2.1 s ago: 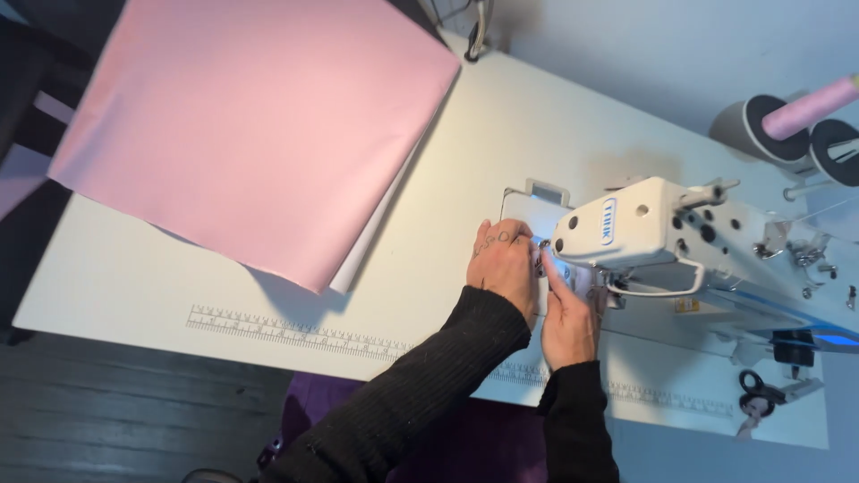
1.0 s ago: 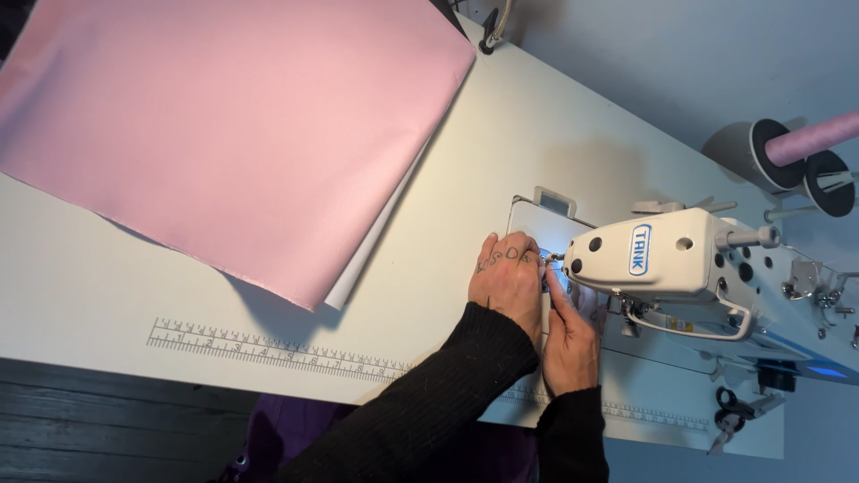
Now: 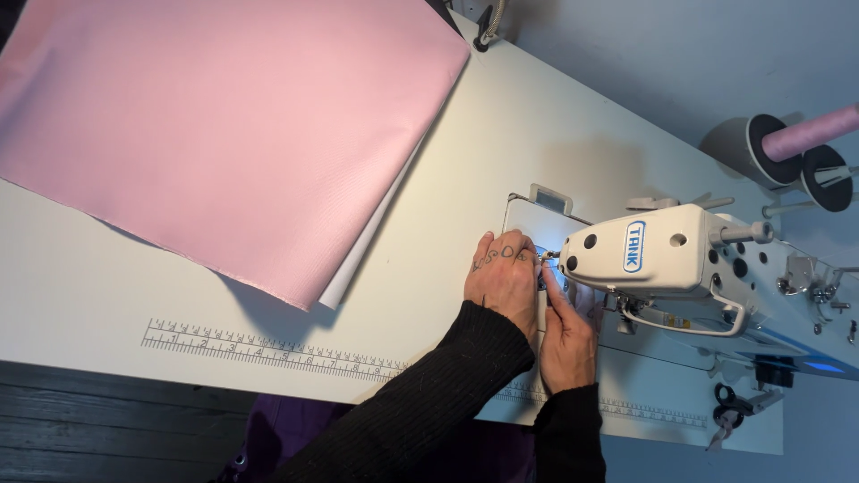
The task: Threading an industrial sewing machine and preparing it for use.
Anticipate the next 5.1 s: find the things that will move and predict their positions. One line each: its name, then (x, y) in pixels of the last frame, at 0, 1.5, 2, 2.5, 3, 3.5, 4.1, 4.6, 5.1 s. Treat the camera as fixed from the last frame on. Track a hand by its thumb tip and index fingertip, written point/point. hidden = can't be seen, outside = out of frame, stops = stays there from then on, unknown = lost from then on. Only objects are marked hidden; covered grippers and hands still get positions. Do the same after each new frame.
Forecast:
pink sewing thread: (542, 258) (539, 258) (540, 260) (540, 258) (545, 255) (552, 254) (532, 247) (685, 379) (561, 302)
left hand: (537, 268)/(532, 267) (538, 269)/(532, 271) (537, 268)/(531, 270) (538, 267)/(533, 269) (543, 264)/(537, 266) (551, 257)/(543, 258) (534, 243)/(524, 241) (670, 382)/(659, 380) (552, 303)/(544, 296)
right hand: (552, 313)/(541, 271) (553, 313)/(541, 273) (552, 313)/(541, 272) (553, 311)/(541, 271) (562, 298)/(555, 286) (579, 291)/(562, 290) (602, 297)/(599, 287) outside/(611, 403) (590, 413)/(602, 391)

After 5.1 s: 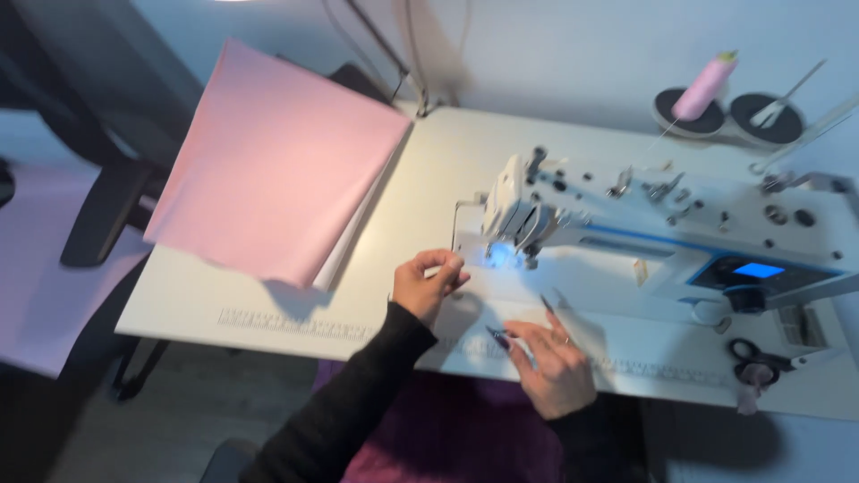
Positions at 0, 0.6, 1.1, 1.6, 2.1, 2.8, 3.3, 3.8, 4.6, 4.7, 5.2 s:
pink sewing thread: (466, 264) (478, 242) (476, 242) (475, 240) (468, 238) (454, 243) (450, 275) (427, 265) (474, 309) (470, 307) (497, 292)
left hand: (455, 265)/(453, 263) (474, 251)/(471, 252) (474, 249)/(470, 250) (473, 244)/(471, 246) (465, 243)/(466, 245) (451, 246)/(445, 257) (442, 279)/(442, 286) (417, 266)/(419, 274) (474, 308)/(468, 317) (478, 310)/(474, 318) (491, 303)/(496, 308)
right hand: (513, 350)/(507, 324) (518, 273)/(516, 261) (506, 275)/(481, 252) (534, 278)/(529, 263) (499, 273)/(481, 250) (505, 289)/(508, 269) (465, 293)/(466, 275) (422, 316)/(423, 292) (473, 312)/(477, 298) (474, 312)/(480, 304) (507, 299)/(507, 305)

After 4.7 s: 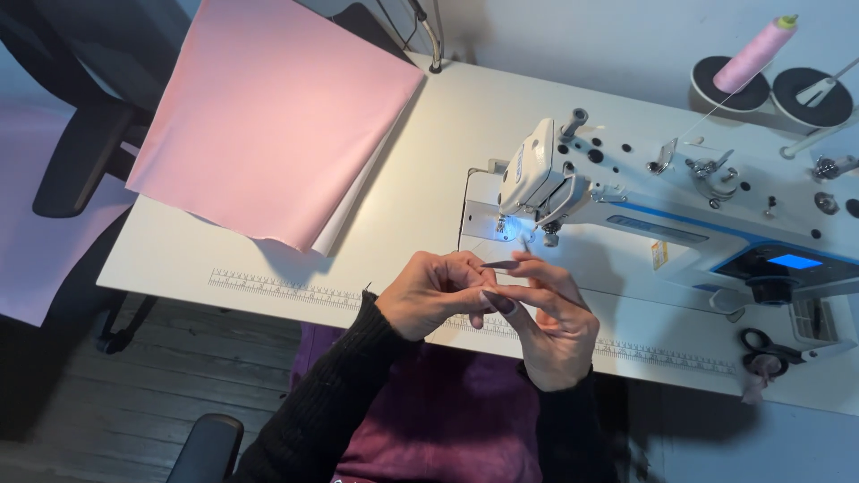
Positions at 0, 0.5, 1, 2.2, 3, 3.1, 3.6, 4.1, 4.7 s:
pink sewing thread: (489, 290) (519, 275) (475, 248) (536, 352) (487, 349) (479, 351) (474, 309) (465, 268) (492, 218)
left hand: (498, 294)/(491, 302) (513, 287)/(514, 292) (451, 235)/(465, 238) (508, 372)/(531, 342) (485, 372)/(481, 369) (478, 367)/(473, 363) (470, 318)/(471, 314) (456, 264)/(459, 265) (484, 221)/(485, 223)
right hand: (493, 296)/(500, 288) (530, 284)/(529, 290) (529, 305)/(534, 294) (539, 369)/(539, 367) (495, 376)/(480, 313) (478, 368)/(468, 313) (456, 356)/(456, 321) (454, 352)/(453, 314) (538, 302)/(537, 270)

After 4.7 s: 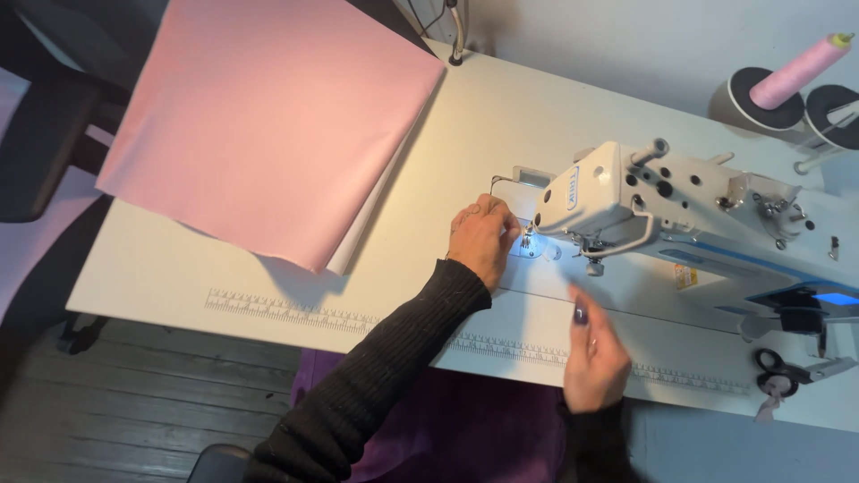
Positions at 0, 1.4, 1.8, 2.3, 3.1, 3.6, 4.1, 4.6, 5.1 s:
pink sewing thread: (521, 232) (498, 273) (505, 275) (526, 230) (514, 218) stops
left hand: (511, 235)/(513, 237) (488, 282)/(490, 288) (496, 282)/(497, 289) (515, 238)/(513, 238) (503, 235)/(507, 231) (501, 239)/(505, 229) stops
right hand: (574, 328)/(574, 294) (481, 305)/(487, 305) (495, 316)/(498, 308) (565, 286)/(561, 252) (540, 278)/(531, 243) stops

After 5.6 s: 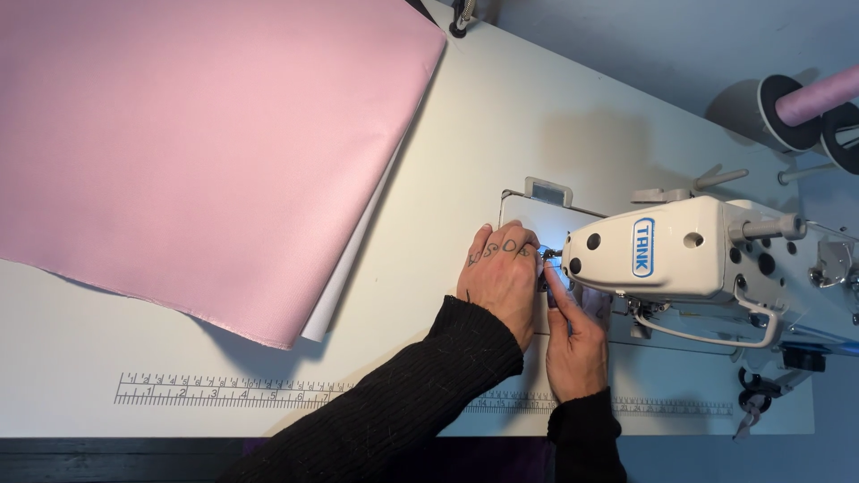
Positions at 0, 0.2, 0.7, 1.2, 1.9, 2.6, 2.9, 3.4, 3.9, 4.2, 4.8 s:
left hand: (528, 281)/(531, 262) (525, 283)/(531, 264) (524, 281)/(532, 261) (525, 284)/(532, 263) (528, 278)/(534, 260) (538, 272)/(542, 271) (532, 270)/(540, 268) (537, 257)/(534, 258) (538, 252)/(536, 253) (537, 252)/(536, 253) (549, 256)/(548, 256)
right hand: (553, 317)/(546, 270) (552, 315)/(547, 270) (553, 317)/(549, 270) (553, 317)/(548, 271) (554, 315)/(548, 270) (553, 314)/(549, 270) (550, 307)/(541, 276) (562, 292)/(549, 289) (560, 290)/(549, 288) (560, 294)/(553, 276) (569, 291)/(558, 286)

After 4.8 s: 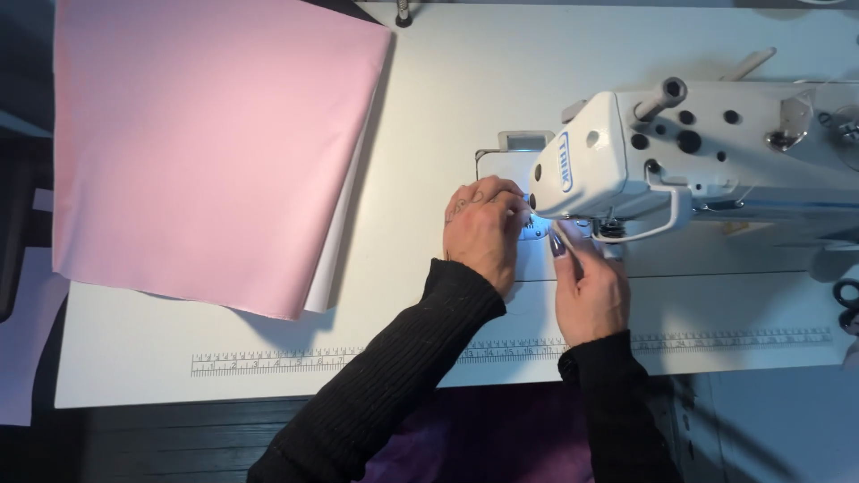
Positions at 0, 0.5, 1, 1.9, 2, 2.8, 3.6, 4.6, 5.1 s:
pink sewing thread: (530, 212) (525, 211) (525, 217) (537, 229) (538, 230) (539, 222) (523, 262) (499, 361) (602, 442)
left hand: (527, 216)/(524, 215) (531, 212)/(523, 210) (523, 213)/(520, 218) (524, 224)/(523, 222) (526, 224)/(519, 224) (533, 225)/(516, 223) (498, 317)/(506, 277) (465, 441)/(480, 408) (546, 374)/(561, 351)
right hand: (552, 246)/(549, 243) (556, 246)/(559, 252) (553, 247)/(550, 254) (546, 229)/(540, 262) (546, 225)/(539, 261) (539, 222)/(530, 258) (646, 302)/(628, 310) (667, 458)/(651, 446) (657, 453)/(633, 425)

